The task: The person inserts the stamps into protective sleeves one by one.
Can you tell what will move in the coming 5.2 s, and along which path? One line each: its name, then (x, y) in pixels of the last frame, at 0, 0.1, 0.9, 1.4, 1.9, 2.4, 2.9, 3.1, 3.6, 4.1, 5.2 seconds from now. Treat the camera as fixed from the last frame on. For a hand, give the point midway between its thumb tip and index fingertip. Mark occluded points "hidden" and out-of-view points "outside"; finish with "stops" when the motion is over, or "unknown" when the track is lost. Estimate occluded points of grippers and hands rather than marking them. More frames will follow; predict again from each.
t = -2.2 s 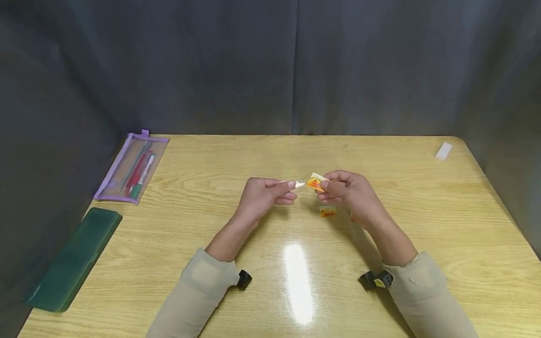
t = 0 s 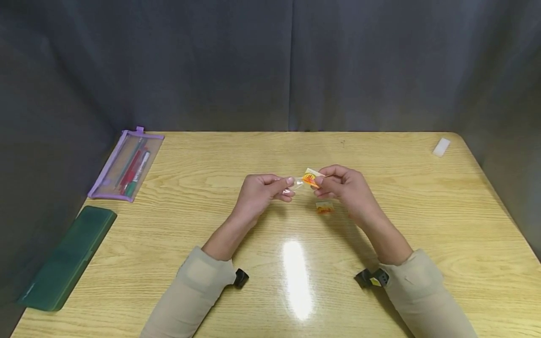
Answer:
orange and yellow stamp: (312, 178) (311, 178) (309, 189) (307, 190) (304, 191) (303, 191) stops
right hand: (315, 178) (314, 179) (311, 188) stops

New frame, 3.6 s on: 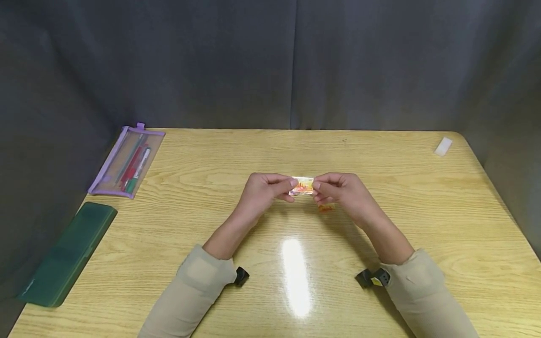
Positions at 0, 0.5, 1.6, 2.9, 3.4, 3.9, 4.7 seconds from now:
orange and yellow stamp: (303, 186) (303, 185) (304, 186) (294, 178) (293, 180) (292, 184) (294, 185)
clear plastic sleeve: (302, 186) (303, 185) (304, 186) (294, 178) (293, 180) (292, 185) (294, 187)
left hand: (297, 181) (297, 182) (295, 185) (286, 177) (284, 179) (285, 176) (294, 164)
right hand: (311, 184) (311, 182) (313, 185) (303, 175) (303, 178) (306, 175) (331, 176)

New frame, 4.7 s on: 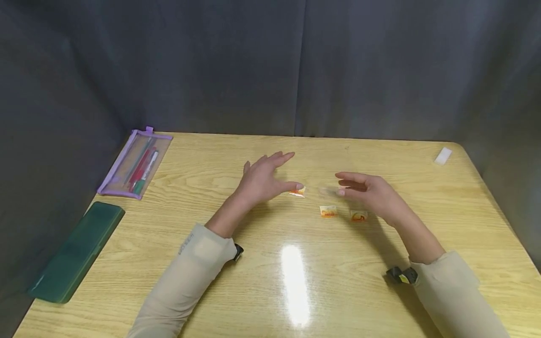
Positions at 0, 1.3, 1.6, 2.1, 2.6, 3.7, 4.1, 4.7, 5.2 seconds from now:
orange and yellow stamp: (329, 211) (329, 211) (329, 211) (327, 210) (329, 211) (323, 178) (326, 180) (323, 177) (323, 176)
clear plastic sleeve: (328, 192) (328, 192) (328, 192) (327, 192) (326, 192) (295, 172) (301, 179) stops
left hand: (297, 169) (315, 172) (319, 181) (321, 188) (321, 190) (291, 172) (295, 183) (295, 180) (296, 178)
right hand: (334, 182) (336, 198) (334, 202) (328, 206) (330, 209) (321, 175) stops

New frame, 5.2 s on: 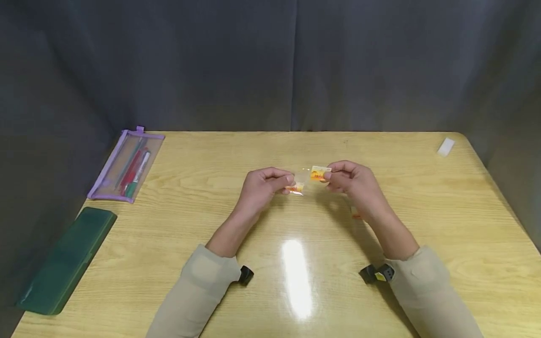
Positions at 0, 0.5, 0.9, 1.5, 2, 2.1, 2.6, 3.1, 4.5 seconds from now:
orange and yellow stamp: (321, 174) (320, 171) (317, 174) (316, 176) (315, 178) (315, 178) (315, 179) (314, 180) (312, 182)
right hand: (324, 173) (323, 173) (321, 174) (318, 178) (317, 179) stops

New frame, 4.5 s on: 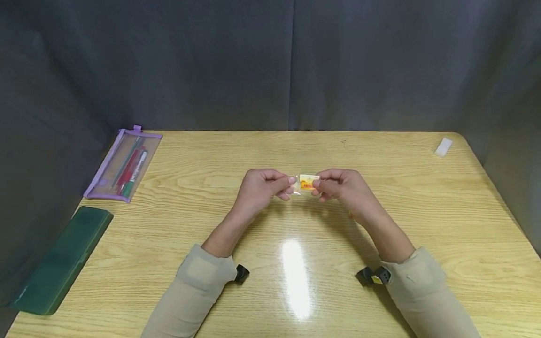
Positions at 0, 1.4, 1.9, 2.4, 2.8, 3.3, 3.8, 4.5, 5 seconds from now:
orange and yellow stamp: (309, 182) (316, 170) (318, 168) (317, 168) (312, 173) (311, 182) (308, 185) stops
right hand: (312, 181) (318, 171) (319, 169) (317, 170) (314, 174) (315, 183) stops

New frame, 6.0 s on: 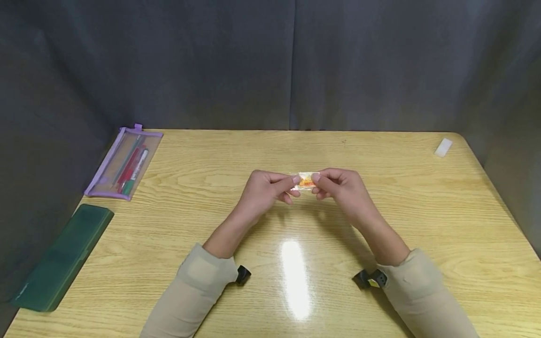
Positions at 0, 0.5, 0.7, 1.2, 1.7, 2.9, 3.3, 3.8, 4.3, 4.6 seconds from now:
orange and yellow stamp: (306, 181) (305, 182) (306, 183) (306, 182) (308, 184) (315, 181) (321, 181) (320, 184) stops
clear plastic sleeve: (305, 181) (305, 182) (305, 183) (306, 182) (308, 184) (315, 181) (321, 181) (320, 184) stops
left hand: (300, 180) (303, 183) (303, 182) (302, 181) (300, 181) (305, 180) (310, 179) (310, 185) (307, 184) (313, 175)
right hand: (310, 179) (313, 184) (311, 184) (312, 179) (313, 179) (322, 178) (326, 176) (328, 181) (333, 177) (344, 174)

